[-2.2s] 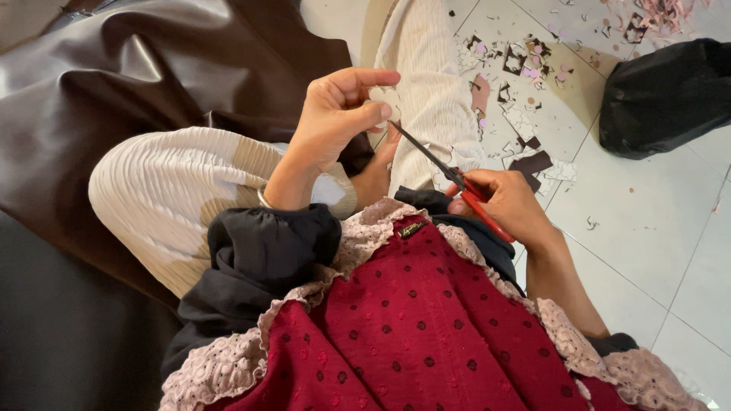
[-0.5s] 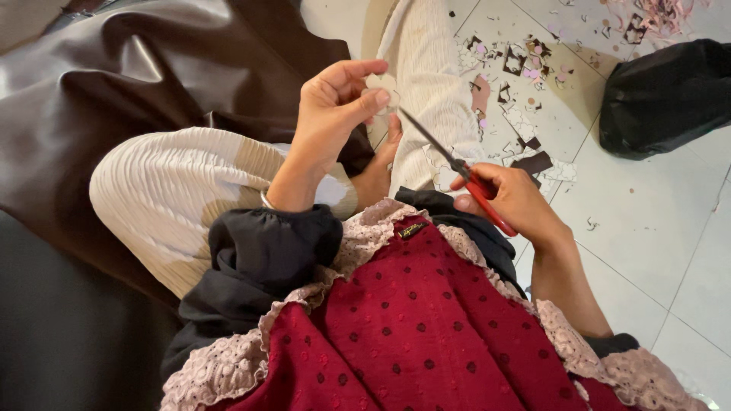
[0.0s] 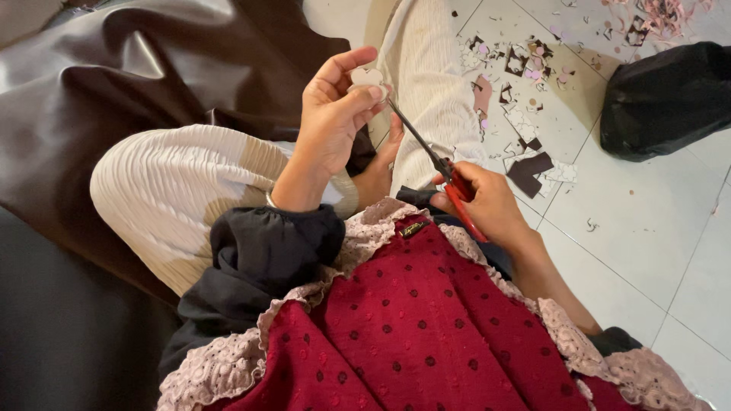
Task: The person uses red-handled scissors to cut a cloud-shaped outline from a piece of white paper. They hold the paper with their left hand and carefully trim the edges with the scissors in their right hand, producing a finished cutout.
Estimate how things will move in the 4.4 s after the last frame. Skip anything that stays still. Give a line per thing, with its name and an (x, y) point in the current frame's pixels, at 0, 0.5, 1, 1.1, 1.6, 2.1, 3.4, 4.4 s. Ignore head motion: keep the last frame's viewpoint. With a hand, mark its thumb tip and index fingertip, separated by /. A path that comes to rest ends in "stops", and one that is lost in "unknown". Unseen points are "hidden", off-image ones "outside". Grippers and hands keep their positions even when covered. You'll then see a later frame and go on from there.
red-handled scissors: (443, 167) (450, 160) (447, 163) (448, 163) (449, 162) (462, 162) (463, 161) (513, 123)
white cloud-shaped paper cutout: (371, 85) (375, 89) (380, 90) (381, 90) (383, 94) (387, 99) (384, 100) (390, 104)
left hand: (376, 88)/(371, 54) (382, 90)/(375, 56) (387, 94)/(379, 60) (387, 95)/(380, 61) (389, 98)/(381, 64) (398, 108)/(387, 68) (396, 111)/(391, 72) (397, 112)/(394, 78)
right hand: (432, 201)/(440, 183) (437, 194)/(444, 180) (434, 197)/(442, 185) (435, 196)/(442, 185) (440, 195)/(446, 189) (457, 194)/(467, 190) (459, 194)/(472, 184) (471, 170)/(494, 157)

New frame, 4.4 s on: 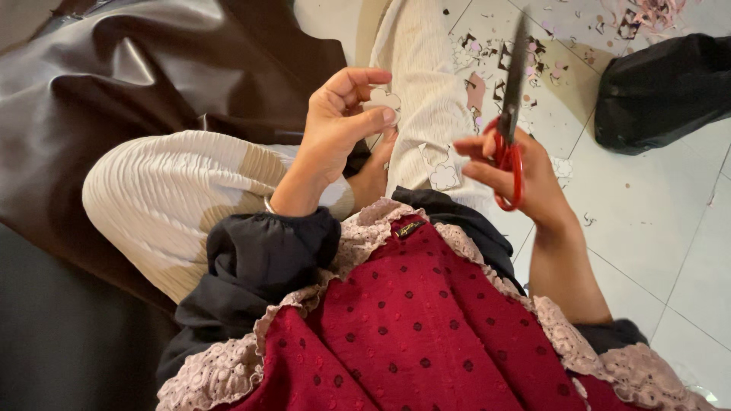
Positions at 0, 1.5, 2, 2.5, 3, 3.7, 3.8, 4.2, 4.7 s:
red-handled scissors: (506, 123) (435, 58) (433, 57) (483, 33) (430, 54) (448, 51) (456, 47) (472, 56) (471, 69)
white cloud-shaped paper cutout: (383, 106) (397, 86) (394, 85) (326, 33) (380, 66) (385, 92) (384, 94) (392, 95) (396, 95)
left hand: (390, 114)/(386, 80) (401, 102)/(402, 63) (399, 94)/(399, 51) (341, 40)/(332, 20) (363, 65)/(364, 56) (371, 74)/(367, 87) (373, 78)/(367, 91) (369, 81)/(368, 77) (388, 94)/(383, 85)
right hand: (465, 170)/(488, 157) (415, 98)/(423, 82) (415, 91)/(425, 79) (432, 77)/(449, 69) (388, 98)/(413, 84) (402, 92)/(421, 88) (402, 93)/(425, 84) (418, 88)/(440, 85) (417, 100)/(441, 94)

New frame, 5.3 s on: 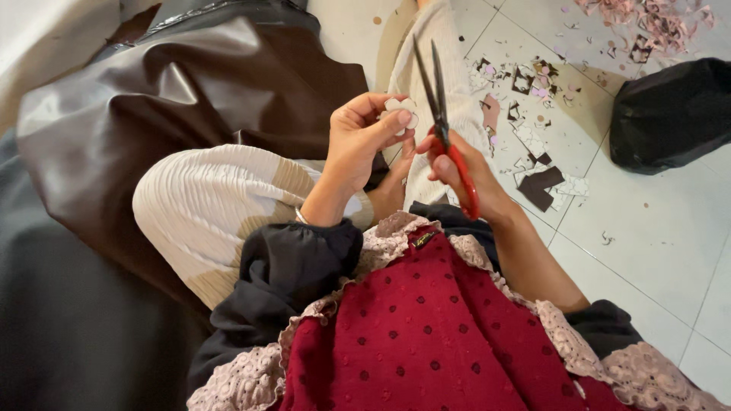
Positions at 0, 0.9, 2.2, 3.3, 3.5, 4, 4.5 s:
red-handled scissors: (442, 129) (431, 140) (450, 166) (454, 174) (457, 176) (467, 180) (479, 181)
white cloud-shaped paper cutout: (400, 115) (406, 122) (397, 119) (400, 132) (400, 133) (402, 143) (405, 156)
left hand: (402, 112)/(403, 102) (410, 121)/(405, 115) (401, 118)/(404, 106) (405, 130)/(407, 123) (405, 132)/(408, 124) (408, 144)/(409, 137) (410, 154)/(410, 149)
right hand: (438, 157)/(423, 149) (431, 171)/(417, 161) (440, 199)/(450, 192) (446, 207)/(457, 204) (451, 206)/(462, 205) (471, 216)/(482, 207) (488, 222)/(502, 206)

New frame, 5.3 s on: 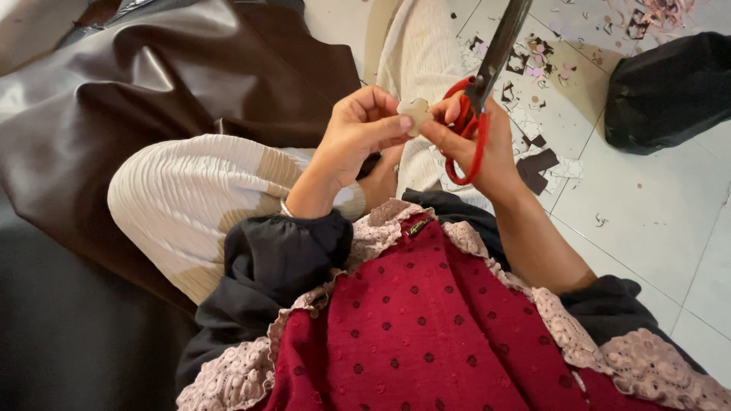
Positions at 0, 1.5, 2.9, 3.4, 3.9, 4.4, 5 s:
red-handled scissors: (479, 90) (435, 143) (453, 147) (450, 154) stops
white cloud-shaped paper cutout: (415, 115) (371, 74) (380, 98) (370, 93) (370, 90) (369, 93) (375, 94)
left hand: (403, 115)/(397, 108) (346, 66)/(369, 65) (375, 93)/(375, 83) (376, 96)/(379, 80) (378, 93)/(378, 75) (375, 91)/(376, 78) (381, 93)/(381, 77)
right hand: (428, 127)/(455, 119) (423, 169)/(432, 172) (440, 184)/(455, 166) (438, 192)/(456, 172) stops

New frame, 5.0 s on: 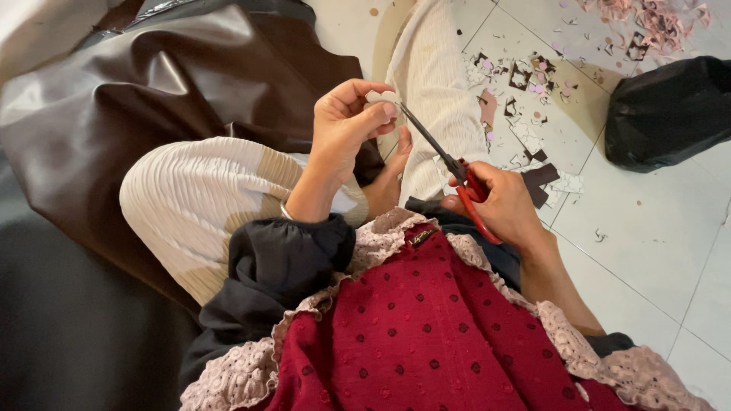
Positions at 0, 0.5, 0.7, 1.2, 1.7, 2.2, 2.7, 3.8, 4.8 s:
red-handled scissors: (455, 168) (452, 167) (453, 168) (457, 169) (461, 171) (463, 173) (463, 173) (469, 173) (473, 175)
white cloud-shaped paper cutout: (383, 106) (384, 106) (385, 106) (386, 108) (389, 114) (389, 118) (390, 116) (391, 122) (391, 123)
left hand: (388, 105)/(388, 90) (390, 104)/(389, 88) (390, 105)/(389, 90) (393, 107)/(392, 93) (397, 115)/(397, 101) (397, 118)/(398, 105) (399, 118)/(399, 102) (399, 123)/(400, 108) (399, 123)/(398, 109)
right hand: (442, 201)/(458, 186) (440, 199)/(457, 190) (442, 201)/(460, 194) (446, 202)/(475, 202) (451, 205)/(471, 201) (455, 204)/(478, 207) (458, 208)/(467, 201) (458, 203)/(488, 193) (464, 205)/(497, 200)

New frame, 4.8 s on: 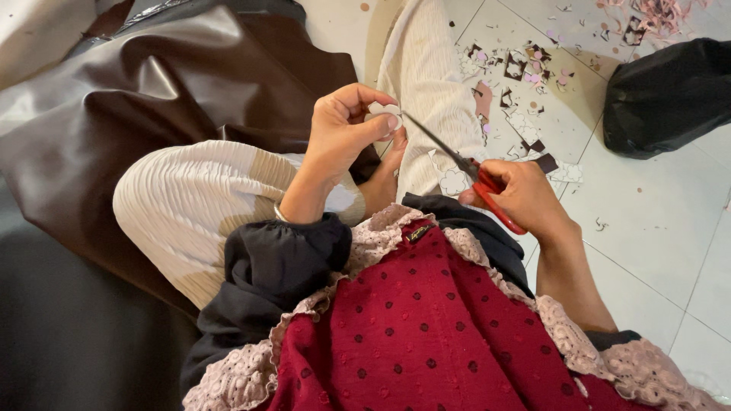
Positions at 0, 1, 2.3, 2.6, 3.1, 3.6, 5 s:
red-handled scissors: (468, 168) (433, 89) (484, 70) (475, 84) (465, 93) (653, 95) (727, 91)
white cloud-shaped paper cutout: (384, 118) (393, 127) (402, 107) (406, 111) (404, 123) hidden hidden
left hand: (391, 117)/(391, 104) (399, 128)/(400, 117) (383, 97)/(384, 108) (386, 101)/(391, 108) (390, 112)/(391, 123) (356, 103)/(362, 111) (348, 109)/(351, 116)
right hand: (460, 198)/(493, 193) (408, 131)/(421, 119) (436, 102)/(452, 101) (421, 117)/(447, 109) (421, 126)/(443, 121) (596, 95)/(617, 94) outside

